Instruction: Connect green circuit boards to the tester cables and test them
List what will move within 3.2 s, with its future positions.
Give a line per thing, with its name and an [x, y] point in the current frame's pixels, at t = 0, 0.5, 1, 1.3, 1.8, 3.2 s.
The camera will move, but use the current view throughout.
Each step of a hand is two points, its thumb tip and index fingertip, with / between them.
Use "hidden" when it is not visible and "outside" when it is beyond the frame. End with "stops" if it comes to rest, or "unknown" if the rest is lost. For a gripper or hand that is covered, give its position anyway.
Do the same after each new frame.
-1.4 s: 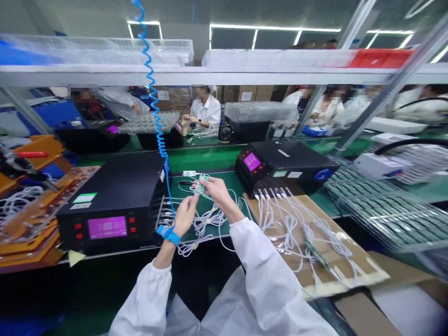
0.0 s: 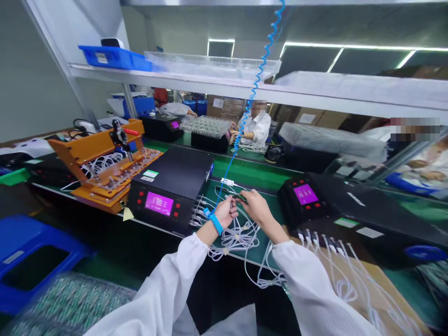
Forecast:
green circuit board: [239, 198] [253, 185] [249, 184] [251, 185] hidden [255, 178]
left hand: [235, 191]/[234, 199] [255, 197]/[248, 205] [243, 194]/[241, 204] [232, 196]/[230, 198] [224, 193]/[221, 191] [232, 199]/[229, 197]
right hand: [238, 200]/[238, 199] [249, 180]/[255, 189] [250, 174]/[254, 182] [249, 174]/[254, 177] [225, 187]/[219, 183] [251, 166]/[255, 172]

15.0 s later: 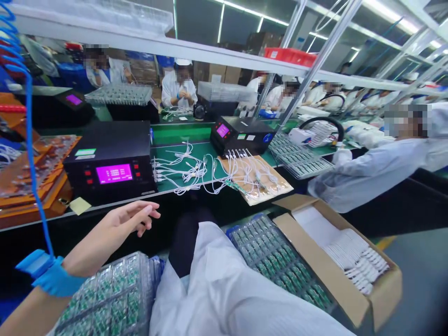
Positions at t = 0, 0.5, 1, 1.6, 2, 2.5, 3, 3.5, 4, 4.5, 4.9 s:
bunch of green circuit boards: hidden [200, 138] [184, 130] [172, 125] [172, 122] stops
white tester cable: [181, 156] [181, 156] [181, 156] [182, 151] [181, 147] stops
left hand: [154, 206]/[158, 207] [205, 124]/[204, 139] [185, 122]/[186, 123] [174, 123]/[174, 119] [175, 120]/[177, 117] [176, 120]/[178, 116] [176, 120]/[177, 116] [177, 119]/[177, 117] [178, 120]/[176, 119] stops

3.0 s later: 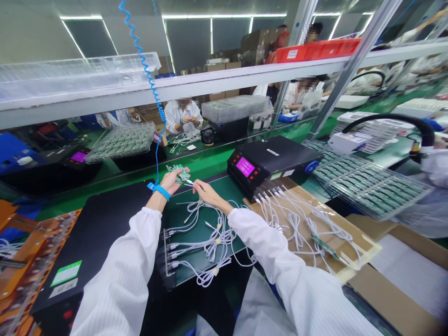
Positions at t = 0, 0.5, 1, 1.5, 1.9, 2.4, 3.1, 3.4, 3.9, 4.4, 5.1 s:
bunch of green circuit boards: [180, 175] [179, 174] [178, 171] [178, 172] [180, 172] [180, 167] [193, 179] [194, 181] stops
left hand: [183, 170]/[184, 166] [184, 170]/[184, 166] [186, 169]/[183, 170] [187, 170]/[181, 173] [187, 169]/[183, 175] [191, 169]/[191, 167] [207, 181]/[198, 184] [207, 182]/[199, 186] [207, 185]/[199, 188] [207, 186]/[199, 188] [207, 190]/[199, 186]
right hand: [194, 184]/[194, 192] [196, 181]/[195, 190] [197, 181]/[197, 187] [197, 180]/[197, 186] [197, 180]/[195, 184] [199, 185]/[196, 180] [205, 184]/[204, 184] [205, 184]/[204, 184] [206, 186]/[204, 187] [208, 187]/[206, 188] [205, 183]/[204, 186]

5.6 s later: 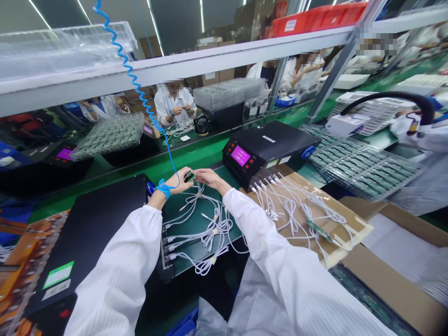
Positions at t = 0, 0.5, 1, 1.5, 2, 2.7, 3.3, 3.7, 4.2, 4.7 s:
bunch of green circuit boards: [188, 176] [185, 175] [183, 176] [171, 192] [179, 235] [167, 205] [166, 208] [167, 209] [169, 210] [174, 215]
white tester cable: [195, 197] [195, 198] [195, 197] [192, 198] [201, 185] stops
white tester cable: [213, 225] [213, 225] [213, 225] [213, 225] [213, 225] [222, 210] [206, 234] [206, 236] [207, 236] [220, 222]
left hand: [193, 182]/[194, 178] [188, 180]/[187, 179] [184, 182]/[185, 178] [181, 187]/[180, 189] [178, 224]/[177, 214] [168, 200]/[166, 196] [169, 198]/[164, 199] [172, 199]/[170, 203] [170, 203]/[171, 208] [179, 205]/[177, 205]
right hand: [190, 175]/[192, 175] [193, 173]/[195, 173] [190, 175]/[192, 177] [183, 177]/[187, 177] [177, 197]/[178, 190] [191, 191]/[187, 193] [190, 201]/[187, 201] [191, 200]/[186, 201] [189, 201]/[186, 195] [186, 204]/[181, 204]

